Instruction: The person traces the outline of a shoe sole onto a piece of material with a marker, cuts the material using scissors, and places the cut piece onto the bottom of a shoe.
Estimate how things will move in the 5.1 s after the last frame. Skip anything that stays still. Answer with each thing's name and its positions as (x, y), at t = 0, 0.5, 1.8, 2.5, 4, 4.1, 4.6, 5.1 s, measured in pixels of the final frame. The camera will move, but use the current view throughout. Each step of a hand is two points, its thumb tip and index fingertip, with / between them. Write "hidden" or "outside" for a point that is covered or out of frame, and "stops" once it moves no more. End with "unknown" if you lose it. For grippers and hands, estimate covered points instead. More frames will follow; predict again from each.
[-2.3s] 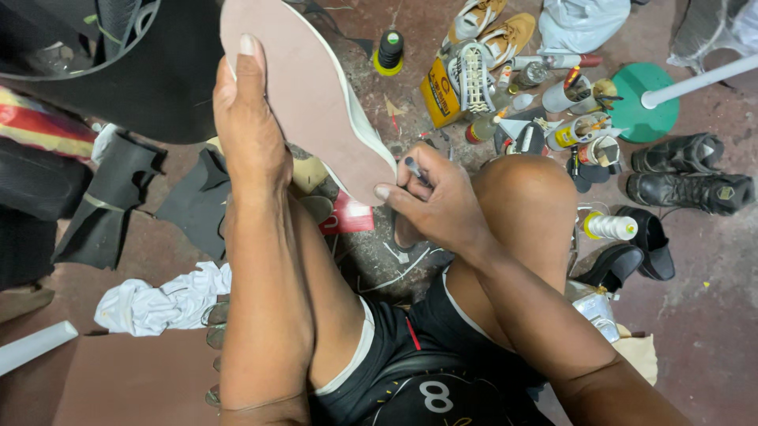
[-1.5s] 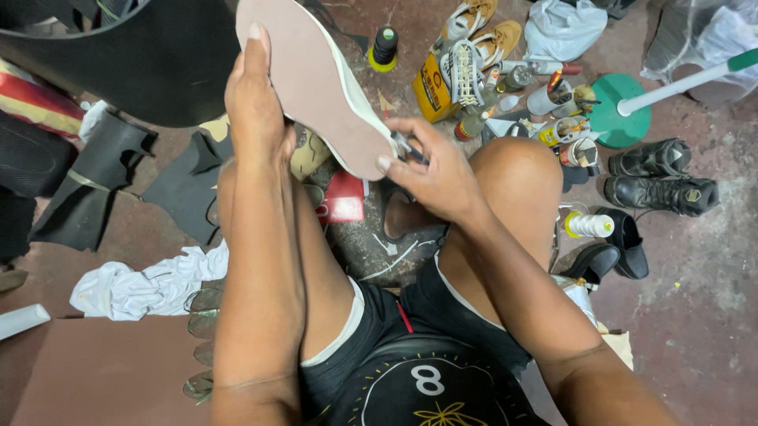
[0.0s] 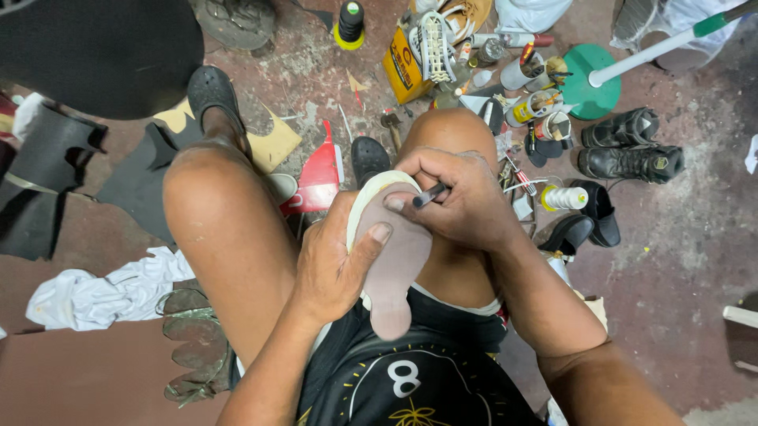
pinkish-brown sole cutout: (393, 254) (395, 262) (378, 247) (387, 239) (380, 254) stops
white thick-soled shoe: (360, 213) (365, 224) (356, 200) (368, 185) (376, 195) stops
black marker pen: (431, 194) (438, 200) (495, 166) (463, 224) (466, 182) (468, 182) (469, 185) (463, 176)
left hand: (385, 225)/(377, 198) (391, 229)/(387, 205) (382, 207)/(380, 193) (383, 199)/(380, 180) (399, 207)/(392, 193) stops
right hand: (390, 200)/(397, 182) (398, 205)/(415, 199) (469, 172)/(453, 173) (423, 214)/(419, 187) (428, 198)/(428, 189) (430, 199)/(429, 191) (429, 200)/(429, 191) (423, 192)/(424, 183)

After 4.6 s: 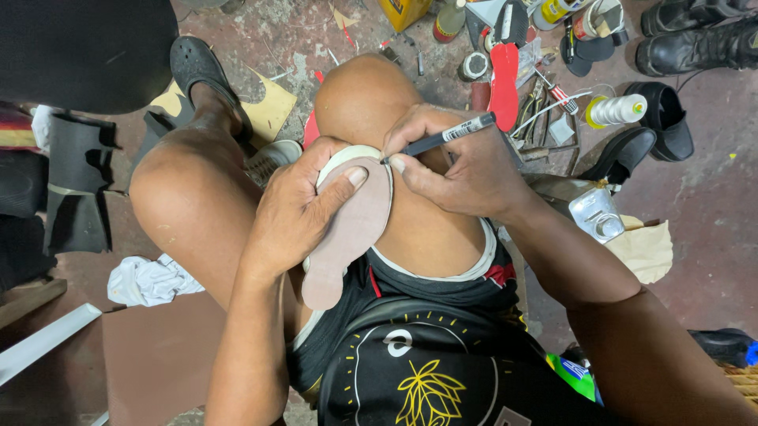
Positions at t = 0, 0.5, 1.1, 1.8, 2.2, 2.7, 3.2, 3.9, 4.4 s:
pinkish-brown sole cutout: (349, 228) (351, 228) (346, 222) (341, 197) (349, 204) (357, 213) stops
white thick-soled shoe: (335, 163) (336, 160) (330, 154) (374, 213) (370, 239) (324, 137) (332, 137) (330, 134) (330, 131)
black marker pen: (441, 137) (430, 127) (435, 127) (417, 69) (437, 102) (440, 94) (428, 91) (446, 113) (453, 124)
left hand: (361, 174)/(357, 159) (362, 172)/(357, 157) (353, 165)/(353, 156) (327, 115)/(338, 118) (337, 124)/(344, 125) (352, 140)/(351, 134) (360, 144)/(357, 140) (354, 140)/(354, 134) (354, 139)/(355, 135)
right hand: (397, 161)/(393, 152) (385, 154)/(384, 144) (392, 155)/(390, 146) (370, 104)/(375, 91) (388, 131)/(388, 119) (389, 125)/(390, 114) (382, 124)/(380, 112) (397, 135)/(399, 127) (401, 144)/(403, 135)

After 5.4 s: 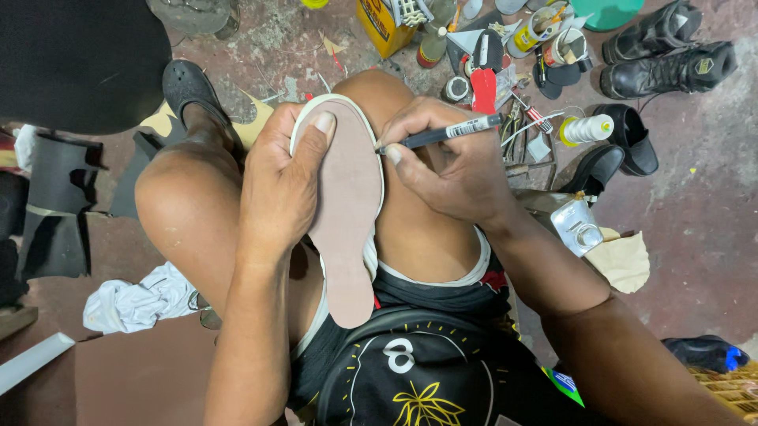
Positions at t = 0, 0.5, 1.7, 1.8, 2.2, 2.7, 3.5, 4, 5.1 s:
pinkish-brown sole cutout: (346, 207) (349, 202) (339, 199) (336, 196) (328, 197) (318, 190) (279, 201) (300, 185) (326, 203)
white thick-soled shoe: (372, 246) (375, 244) (368, 239) (368, 240) (371, 230) (363, 216) (332, 204) (344, 214) (283, 131)
black marker pen: (441, 134) (440, 131) (431, 157) (428, 153) (418, 138) (409, 153) (435, 124) (419, 134) (403, 108)
left hand: (325, 118)/(332, 123) (323, 121)/(327, 121) (308, 112)/(316, 117) (302, 109)/(316, 115) (271, 107)/(293, 112) (251, 100)/(278, 104) (218, 106)/(257, 89) (230, 112)/(252, 107) (304, 141)/(297, 125)
right hand: (393, 150)/(392, 142) (391, 150)/(391, 141) (383, 166)/(384, 157) (381, 163)/(383, 155) (364, 153)/(366, 145) (360, 164)/(358, 156) (398, 142)/(393, 135) (381, 155)/(379, 150) (354, 125)/(346, 116)

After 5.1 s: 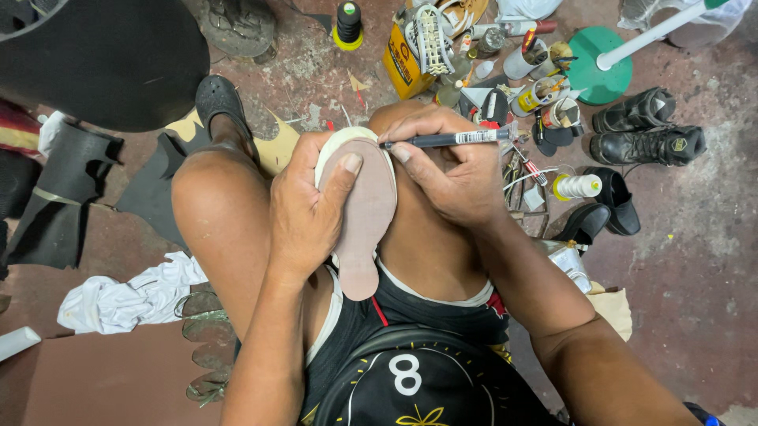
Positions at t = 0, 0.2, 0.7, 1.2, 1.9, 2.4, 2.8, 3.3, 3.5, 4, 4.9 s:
pinkish-brown sole cutout: (362, 215) (363, 220) (365, 227) (378, 248) (375, 216) (359, 218) (357, 217) (354, 199) (349, 195) (332, 178) (326, 180)
white thick-soled shoe: (335, 146) (338, 147) (355, 154) (405, 179) (354, 186) (336, 186) (338, 185) (339, 171) (335, 166) (302, 206) (316, 124)
black marker pen: (445, 140) (445, 135) (506, 91) (459, 138) (496, 150) (499, 162) (498, 171) (502, 158) (507, 153) (492, 134) (484, 214)
left hand: (355, 157)/(345, 143) (360, 160)/(352, 144) (375, 171)/(367, 156) (427, 209)/(424, 116) (398, 290)/(390, 281) (353, 243)/(365, 232) (352, 238)/(364, 226) (351, 221)/(364, 210) (346, 215)/(362, 206) (328, 202)/(351, 192) (299, 178)/(319, 145)
right hand: (399, 149)/(394, 141) (396, 148)/(392, 137) (453, 107)/(436, 113) (428, 191)/(455, 175) (453, 186)/(492, 184) (450, 196)/(483, 197) (448, 199)/(478, 201) (454, 191)/(484, 195) (453, 190)/(483, 193) (441, 176)/(473, 178) (428, 218)/(454, 235)

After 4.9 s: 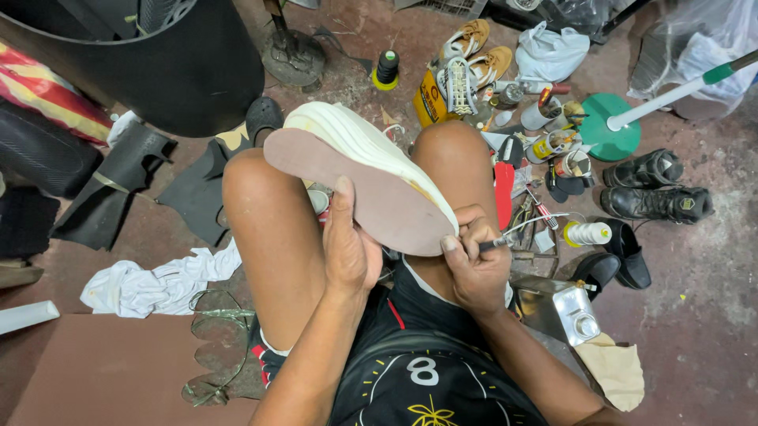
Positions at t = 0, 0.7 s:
pinkish-brown sole cutout: (361, 192) (381, 213)
white thick-soled shoe: (361, 142) (370, 167)
left hand: (341, 185)/(358, 161) (327, 188)/(342, 163)

